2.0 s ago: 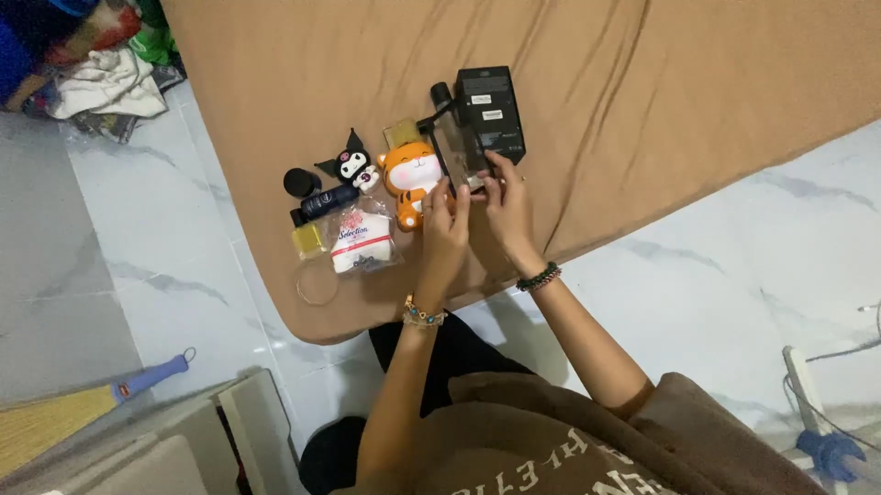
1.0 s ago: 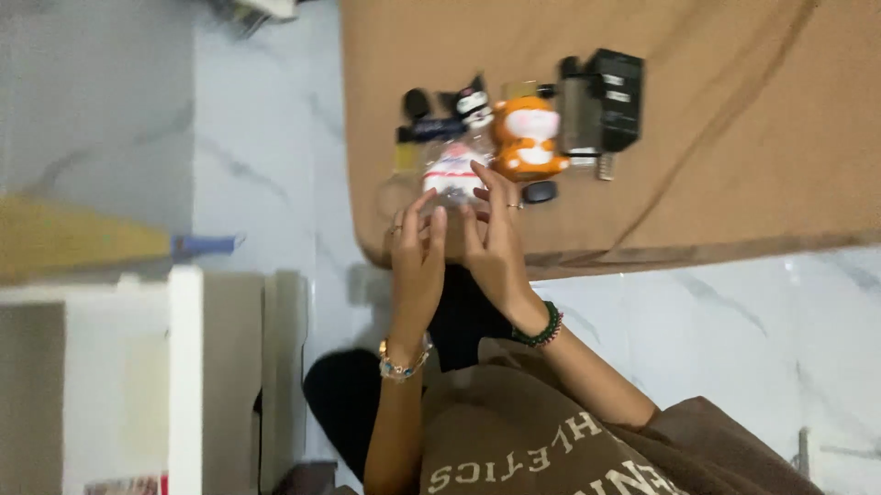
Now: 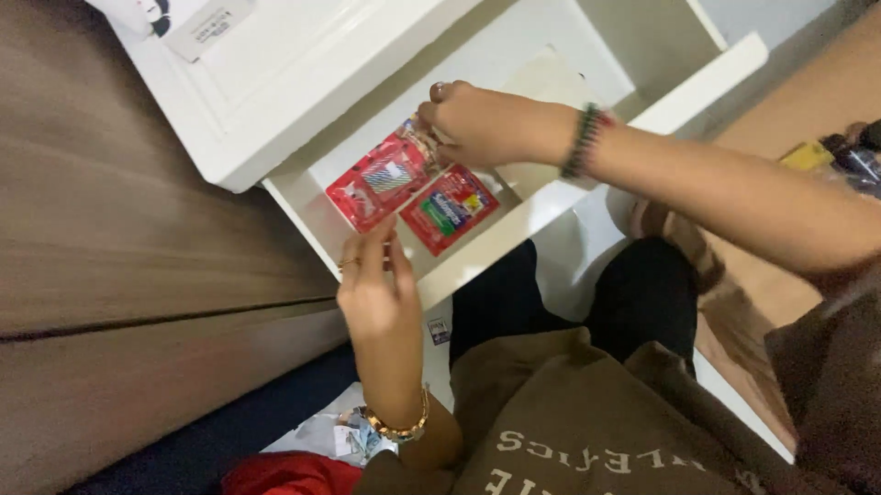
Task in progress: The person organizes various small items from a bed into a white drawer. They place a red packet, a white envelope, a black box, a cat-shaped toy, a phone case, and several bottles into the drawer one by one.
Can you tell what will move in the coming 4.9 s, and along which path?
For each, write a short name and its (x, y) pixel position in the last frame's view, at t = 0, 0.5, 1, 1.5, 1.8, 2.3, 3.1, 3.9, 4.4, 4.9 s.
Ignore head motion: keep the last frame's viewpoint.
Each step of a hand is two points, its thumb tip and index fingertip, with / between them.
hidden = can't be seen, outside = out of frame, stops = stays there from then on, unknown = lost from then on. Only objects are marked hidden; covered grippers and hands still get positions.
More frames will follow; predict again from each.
red candle packet with white back: (387, 176) (392, 182) (469, 161) (809, 230) outside outside outside stops
left hand: (396, 248)/(398, 215) (395, 243)/(395, 213) (432, 206)/(351, 160) (783, 202)/(733, 121) outside outside outside (443, 204)/(435, 175) (397, 234)/(401, 211) (400, 231)/(401, 205)
right hand: (435, 157)/(425, 133) (432, 142)/(432, 139) (535, 117)/(537, 113) (842, 309)/(850, 280) outside outside outside (594, 145)/(572, 136) (466, 194)/(433, 182) (455, 207)/(454, 205)

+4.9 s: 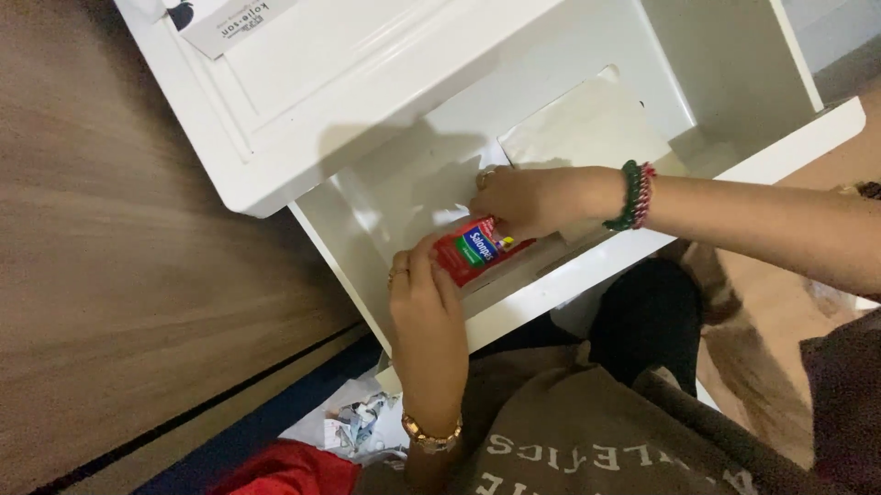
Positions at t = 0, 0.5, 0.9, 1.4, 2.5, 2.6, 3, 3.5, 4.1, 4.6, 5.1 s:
red Salonpas packet: (482, 245) (562, 226) (876, 299) outside outside stops
white square envelope: (585, 144) (585, 144) (585, 144) (585, 144) (585, 144) (585, 144) (585, 144) (575, 146) (566, 124) (740, 67) outside
left hand: (438, 268)/(439, 236) (518, 253)/(474, 203) (827, 288)/(837, 222) outside outside outside (596, 196)/(613, 174) (539, 224)/(535, 198) (559, 214)/(504, 161) (715, 184)/(644, 102) outside
right hand: (491, 236)/(487, 230) (596, 232)/(573, 194) outside outside outside outside (823, 219)/(779, 204) (592, 135)/(620, 51) (622, 82)/(633, 68) outside outside

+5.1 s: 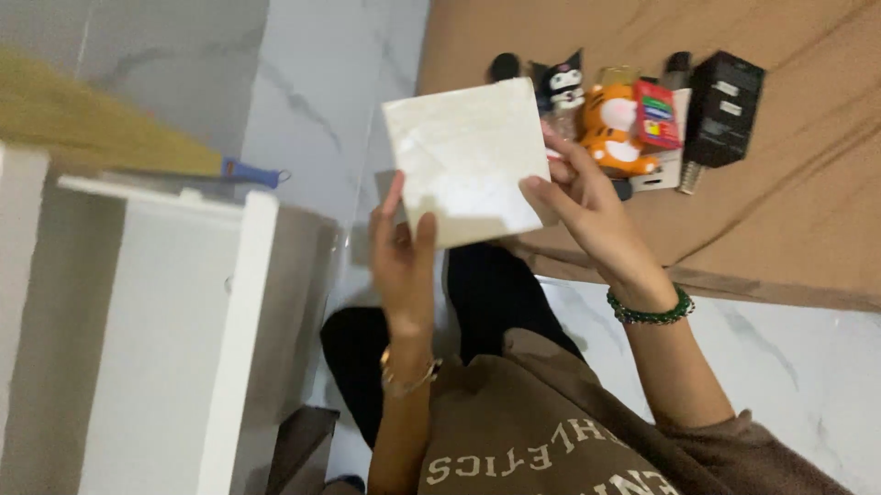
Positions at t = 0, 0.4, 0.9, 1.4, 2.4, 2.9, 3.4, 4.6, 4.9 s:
white square envelope: (468, 162) (540, 130) (534, 133) (534, 133) (534, 133) (534, 133) (534, 134) (381, 263) (281, 345)
left hand: (432, 214)/(396, 175) (516, 149)/(496, 121) (484, 181)/(475, 151) (290, 346)/(286, 322) (148, 475)/(142, 450) (424, 228)/(427, 225) (490, 159)/(484, 155) (334, 356)/(326, 324) (263, 454)/(246, 419)
right hand: (530, 178)/(538, 131) (571, 187)/(592, 166) (545, 204)/(553, 176) (389, 252)/(372, 230) (272, 319)/(268, 334) (467, 228)/(459, 219) (566, 174)/(566, 175) (456, 265)/(458, 230) (378, 307)/(373, 272)

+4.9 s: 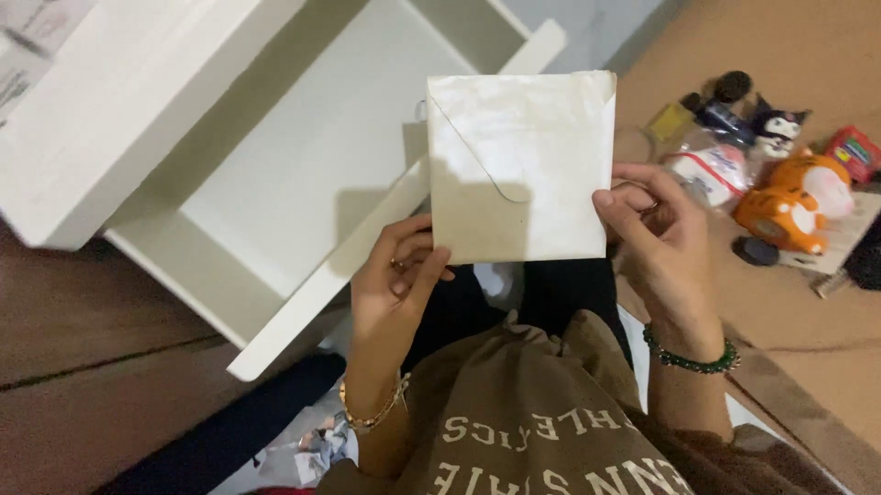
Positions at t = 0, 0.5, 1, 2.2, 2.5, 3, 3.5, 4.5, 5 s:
white square envelope: (520, 168) (326, 179) (250, 207) (290, 224) (288, 226) (273, 225) stops
left hand: (442, 250)/(434, 216) (291, 279)/(283, 260) (222, 294)/(220, 274) (237, 290)/(233, 270) (232, 286)/(231, 268) (269, 262)/(267, 251) (497, 194)/(508, 186) (823, 227)/(839, 200) (874, 257)/outside
right hand: (602, 195)/(606, 165) (407, 172)/(403, 156) (306, 182)/(316, 179) (343, 206)/(352, 198) (342, 205)/(351, 202) (354, 192)/(360, 190) (593, 144)/(579, 142) (858, 272)/outside (859, 264)/outside

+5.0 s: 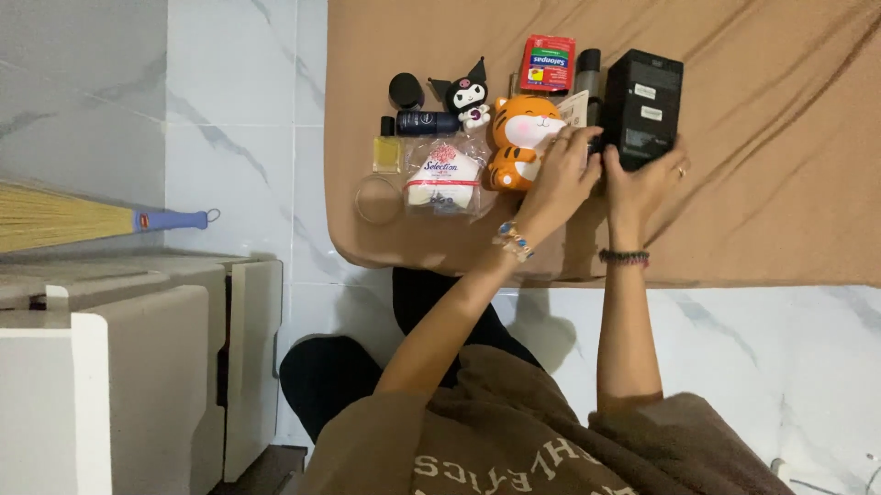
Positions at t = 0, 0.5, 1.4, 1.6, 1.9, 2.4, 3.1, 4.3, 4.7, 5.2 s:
black box with white labels: (644, 109) (531, 171) (94, 474) outside outside (71, 458) (83, 457) (62, 465) stops
orange tiger toy: (523, 140) (523, 140) (523, 140) (523, 140) (523, 140) (523, 140) (523, 140) (523, 140) (510, 147) (407, 167)
left hand: (597, 153)/(600, 128) (456, 165)/(456, 135) outside outside outside outside outside (484, 179)/(481, 164) (498, 173)/(480, 146) (393, 233)/(357, 190)
right hand: (610, 146)/(678, 135) (535, 242)/(603, 172) (230, 474)/(50, 416) outside (10, 486)/outside (112, 408)/(23, 435) (51, 422)/(12, 440) (529, 181)/(528, 169) (513, 190)/(532, 156) (442, 216)/(461, 189)

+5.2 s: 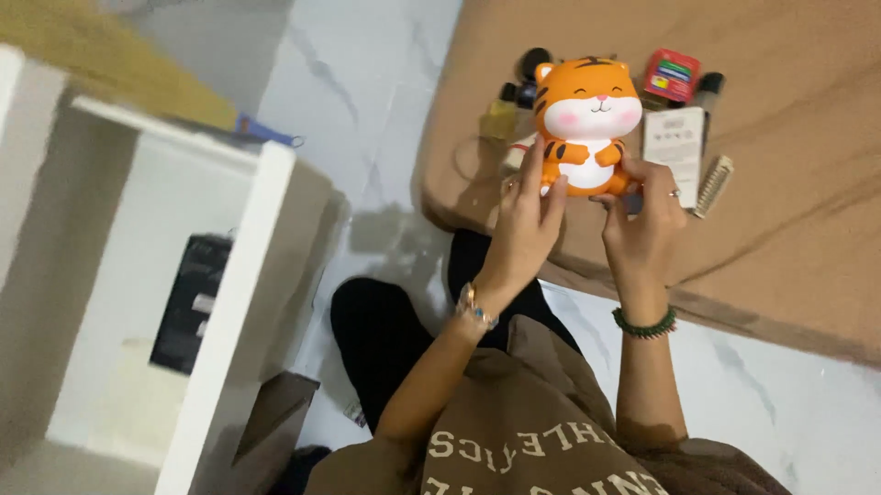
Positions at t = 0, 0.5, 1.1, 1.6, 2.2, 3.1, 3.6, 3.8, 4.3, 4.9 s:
red candle packet with white back: (673, 154) (673, 154) (673, 154) (673, 154) (673, 154) (673, 154) (673, 154) (668, 154) (669, 162) (565, 188)
orange tiger toy: (588, 127) (252, 194) (90, 212) (97, 184) (113, 191) (141, 198) stops
left hand: (561, 181)/(539, 134) (307, 298)/(205, 267) (145, 290)/(94, 267) (165, 256)/(94, 260) (190, 240)/(144, 254) (119, 252)/(91, 242) (502, 149)/(512, 140) (585, 151)/(589, 150) (629, 181)/(631, 178) (522, 178)/(526, 172)
right hand: (588, 186)/(625, 162) (354, 211)/(346, 200) (179, 194)/(134, 185) (155, 177)/(117, 160) (158, 139)/(137, 159) (182, 142)/(167, 149) (552, 139)/(545, 132) (672, 167)/(677, 158) (680, 205)/(689, 201) (668, 229)/(647, 216)

